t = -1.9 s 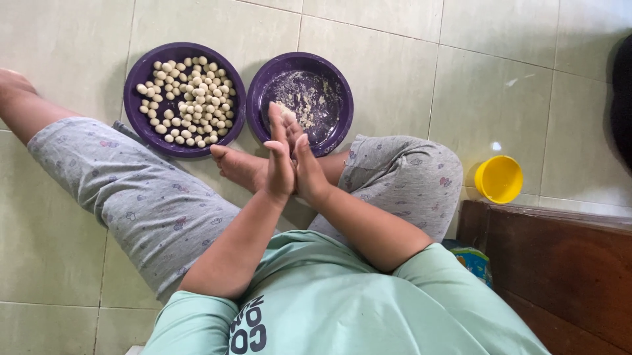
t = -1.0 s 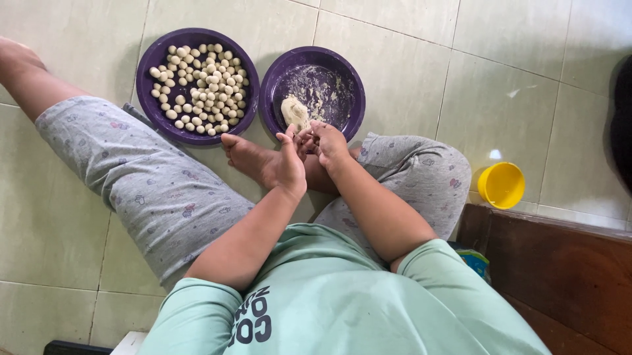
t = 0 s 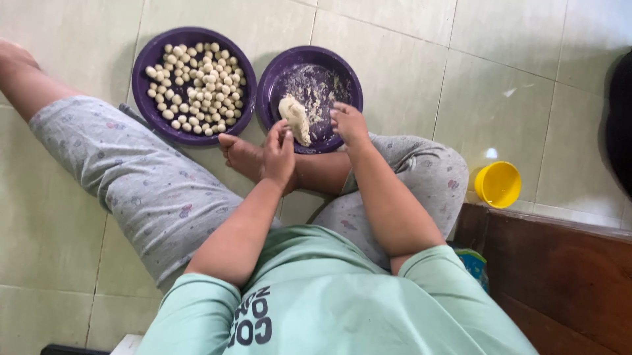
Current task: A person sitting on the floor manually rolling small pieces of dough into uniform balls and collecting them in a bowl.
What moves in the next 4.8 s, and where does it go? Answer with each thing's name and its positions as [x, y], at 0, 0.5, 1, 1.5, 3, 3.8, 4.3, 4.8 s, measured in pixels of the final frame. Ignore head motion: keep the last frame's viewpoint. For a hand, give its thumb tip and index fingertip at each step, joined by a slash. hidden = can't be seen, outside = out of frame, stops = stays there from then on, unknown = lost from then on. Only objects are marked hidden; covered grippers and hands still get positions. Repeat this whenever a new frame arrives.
left hand: [288, 131]/[284, 118] [291, 144]/[293, 124] [301, 144]/[306, 125] [298, 147]/[306, 133] [279, 100]/[315, 77] [281, 101]/[303, 66] [280, 108]/[297, 63] [285, 115]/[300, 71]
right hand: [328, 107]/[332, 99] [302, 140]/[312, 136] [309, 132]/[311, 130] [313, 135]/[312, 134] [334, 97]/[324, 74] [336, 109]/[313, 85] [330, 112]/[316, 81] [332, 115]/[320, 88]

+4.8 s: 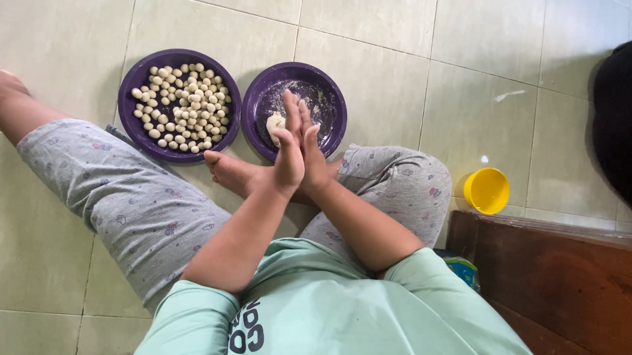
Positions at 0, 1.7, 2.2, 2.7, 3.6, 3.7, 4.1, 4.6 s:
left hand: [270, 129]/[284, 87] [271, 136]/[285, 98] [267, 137]/[282, 101] [265, 143]/[281, 106] [285, 175]/[303, 121] [277, 166]/[289, 116] [279, 165]/[293, 123] [275, 159]/[289, 118]
right hand: [317, 127]/[305, 102] [320, 127]/[302, 99] [321, 135]/[303, 107] [313, 139]/[298, 112] [332, 156]/[316, 121] [329, 161]/[309, 126] [329, 151]/[306, 127] [321, 152]/[299, 129]

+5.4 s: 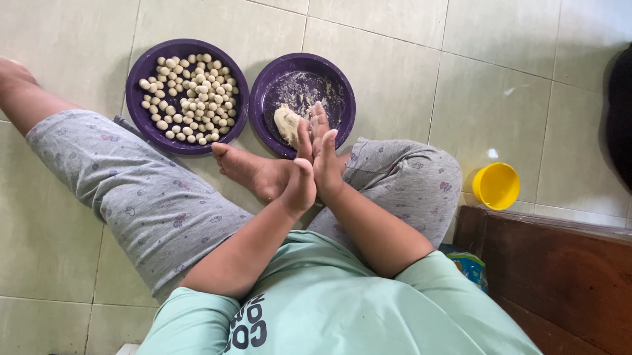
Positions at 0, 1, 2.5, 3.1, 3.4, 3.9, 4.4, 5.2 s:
small dough ball: hidden hidden [304, 168] [252, 121] hidden hidden hidden hidden
left hand: [294, 160]/[298, 119] [293, 159]/[302, 119] [281, 144]/[245, 129] [249, 145]/[244, 147] [264, 142]/[252, 136] [292, 148]/[289, 120] [293, 155]/[298, 132] [292, 153]/[294, 131]
right hand: [323, 141]/[302, 118] [320, 149]/[300, 123] [315, 124]/[298, 127] [255, 125]/[257, 114] [252, 119]/[257, 103] [306, 138]/[310, 137] [300, 140]/[306, 137] [308, 130]/[306, 130]

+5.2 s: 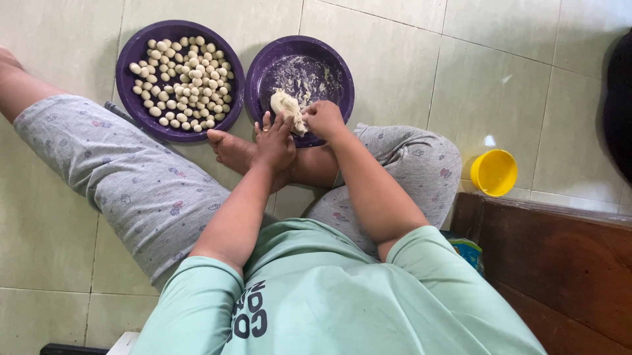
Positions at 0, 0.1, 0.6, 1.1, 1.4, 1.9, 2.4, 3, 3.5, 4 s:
small piece of dough: hidden hidden [305, 107] [310, 114] [303, 117] [299, 117] [296, 124] [294, 142] hidden hidden
left hand: [290, 142]/[292, 119] [288, 140]/[289, 118] [277, 120]/[275, 107] [283, 114]/[284, 95] [274, 108]/[278, 90] [270, 100]/[280, 86] [263, 97]/[284, 84] [247, 108]/[301, 87] [292, 120]/[287, 82] [277, 119]/[280, 82]
right hand: [306, 118]/[304, 119] [300, 113]/[299, 108] [308, 101]/[300, 108] [320, 101]/[297, 106] [310, 110]/[300, 118] [304, 116]/[299, 116] [298, 120]/[299, 131] [330, 108]/[310, 102] [333, 121]/[303, 95] [322, 127]/[295, 102]

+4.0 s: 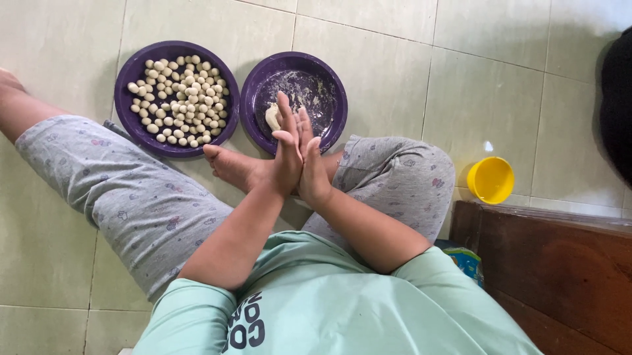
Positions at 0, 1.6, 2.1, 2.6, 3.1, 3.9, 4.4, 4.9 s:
left hand: [275, 129]/[278, 93] [263, 138]/[260, 107] [252, 139]/[249, 110] [273, 141]/[267, 100] [300, 153]/[295, 115] [282, 133]/[275, 110] [279, 134]/[277, 112] [276, 143]/[283, 119]
right hand: [319, 137]/[293, 113] [304, 140]/[293, 116] [305, 151]/[288, 110] [295, 146]/[286, 112] [333, 125]/[317, 97] [312, 115]/[305, 101] [316, 128]/[312, 108] [332, 133]/[313, 110]

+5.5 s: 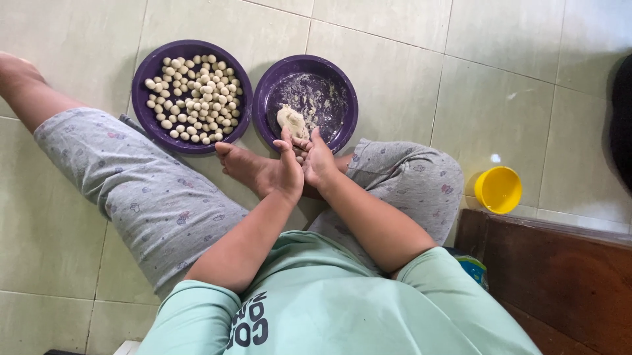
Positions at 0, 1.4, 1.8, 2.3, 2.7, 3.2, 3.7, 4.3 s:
left hand: [293, 135]/[228, 142] [300, 145]/[303, 130] [298, 152]/[304, 129] [298, 151]/[299, 122] [299, 147]/[300, 124] [297, 142]/[298, 131] [298, 141]/[299, 135] [305, 150]/[302, 131]
right hand: [317, 125]/[292, 135] [309, 141]/[314, 141] [307, 138]/[312, 136] [307, 127]/[312, 118] [301, 128]/[301, 126] [303, 140]/[303, 130] [304, 137]/[306, 141] [309, 121]/[311, 121]

